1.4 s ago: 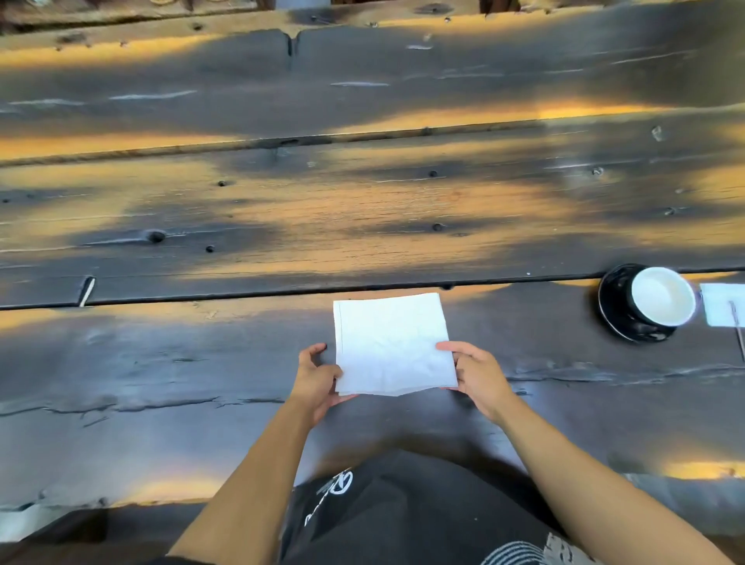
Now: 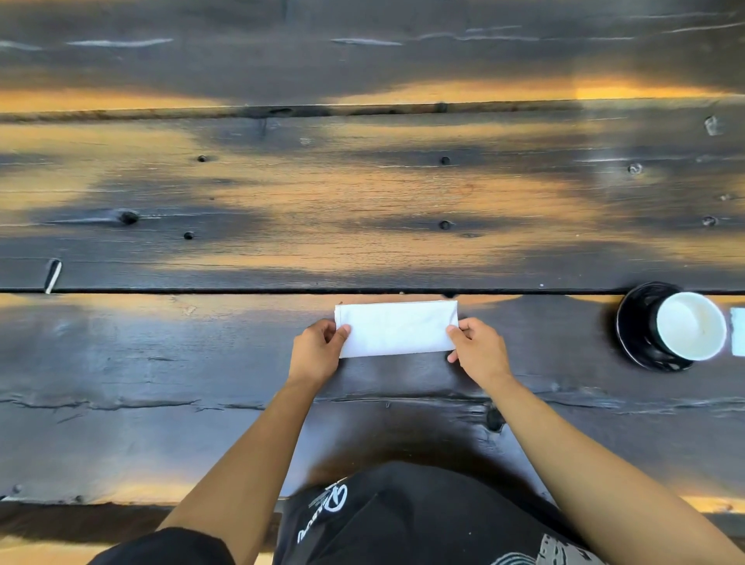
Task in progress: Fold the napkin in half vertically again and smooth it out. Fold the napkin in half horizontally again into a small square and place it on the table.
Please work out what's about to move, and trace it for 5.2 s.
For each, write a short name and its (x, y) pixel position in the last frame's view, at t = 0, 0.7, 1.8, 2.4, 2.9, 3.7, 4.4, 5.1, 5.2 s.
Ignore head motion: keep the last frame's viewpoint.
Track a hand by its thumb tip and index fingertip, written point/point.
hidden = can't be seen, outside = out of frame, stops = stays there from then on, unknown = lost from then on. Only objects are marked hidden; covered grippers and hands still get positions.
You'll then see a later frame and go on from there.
white paper napkin: (397, 327) (394, 330) (392, 324) (392, 324) (392, 324) (392, 324) (405, 335) (413, 369) (416, 380)
left hand: (345, 325)/(340, 342) (343, 332)/(335, 344) (354, 343)/(345, 303) (355, 337)/(342, 302) (356, 342)/(345, 302) (356, 336)/(343, 300) (362, 352)/(350, 353) (376, 369)/(389, 346) (387, 369)/(403, 362)
right hand: (454, 327)/(452, 334) (451, 331)/(452, 334) (347, 320)/(348, 294) (405, 317)/(423, 281) (349, 324)/(365, 289) (423, 321)/(444, 283) (394, 365)/(402, 330) (425, 359)/(416, 352) (430, 363)/(419, 352)

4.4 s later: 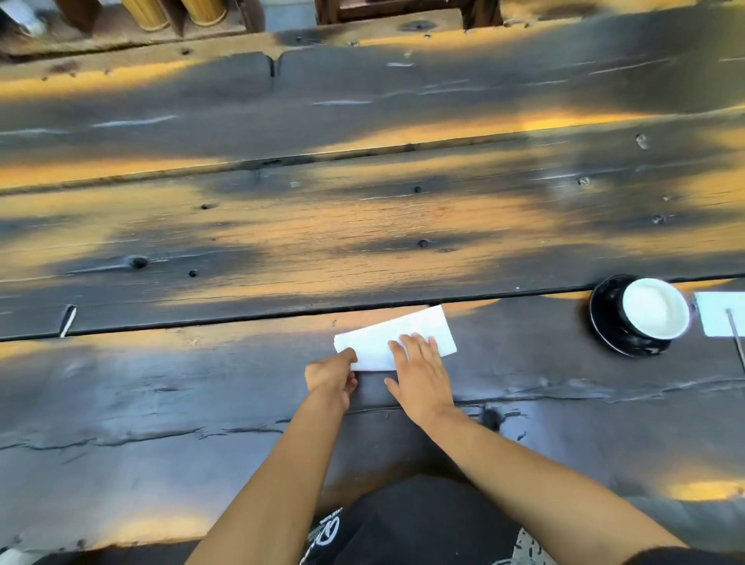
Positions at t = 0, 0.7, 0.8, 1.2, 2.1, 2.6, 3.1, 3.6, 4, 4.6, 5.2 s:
white paper napkin: (393, 339) (400, 363) (404, 372) (412, 384) (408, 379) (407, 368) (401, 341) stops
left hand: (356, 362)/(345, 363) (367, 368)/(380, 350) (377, 366)/(392, 362) (392, 369)/(403, 377) (381, 351)/(387, 355) (401, 397)/(411, 357) (392, 349)/(386, 331) (381, 359)/(375, 363) (388, 362)/(365, 336) (393, 359)/(387, 319) (321, 351)/(302, 323)
right hand: (388, 372)/(393, 340) (412, 356)/(403, 350) (417, 360)/(406, 350) (429, 367)/(417, 361) (434, 356)/(424, 364) (429, 385)/(420, 347) (420, 351)/(420, 326) (415, 353)/(421, 354) (415, 356)/(432, 326) (399, 338)/(407, 307) (370, 331)/(375, 297)

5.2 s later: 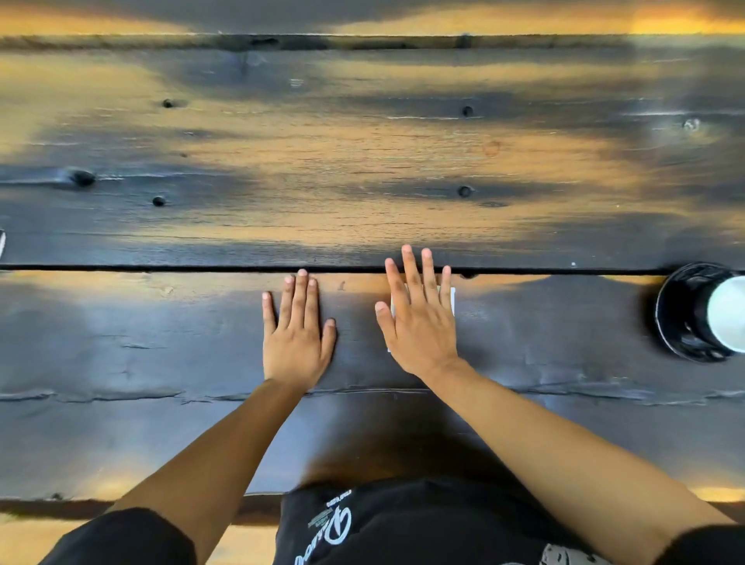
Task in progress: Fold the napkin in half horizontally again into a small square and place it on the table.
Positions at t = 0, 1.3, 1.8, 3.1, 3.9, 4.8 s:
white paper napkin: (421, 318) (421, 318) (420, 323) (439, 387) (569, 392) (567, 297)
left hand: (325, 319)/(302, 281) (331, 317)/(312, 289) (393, 323)/(376, 311) (427, 445)/(432, 398) (565, 431)/(557, 401) (549, 321)/(546, 303)
right hand: (387, 303)/(397, 260) (429, 296)/(444, 270) (451, 333)/(451, 347) (473, 424)/(461, 392) (612, 426)/(598, 411) (609, 325)/(595, 317)

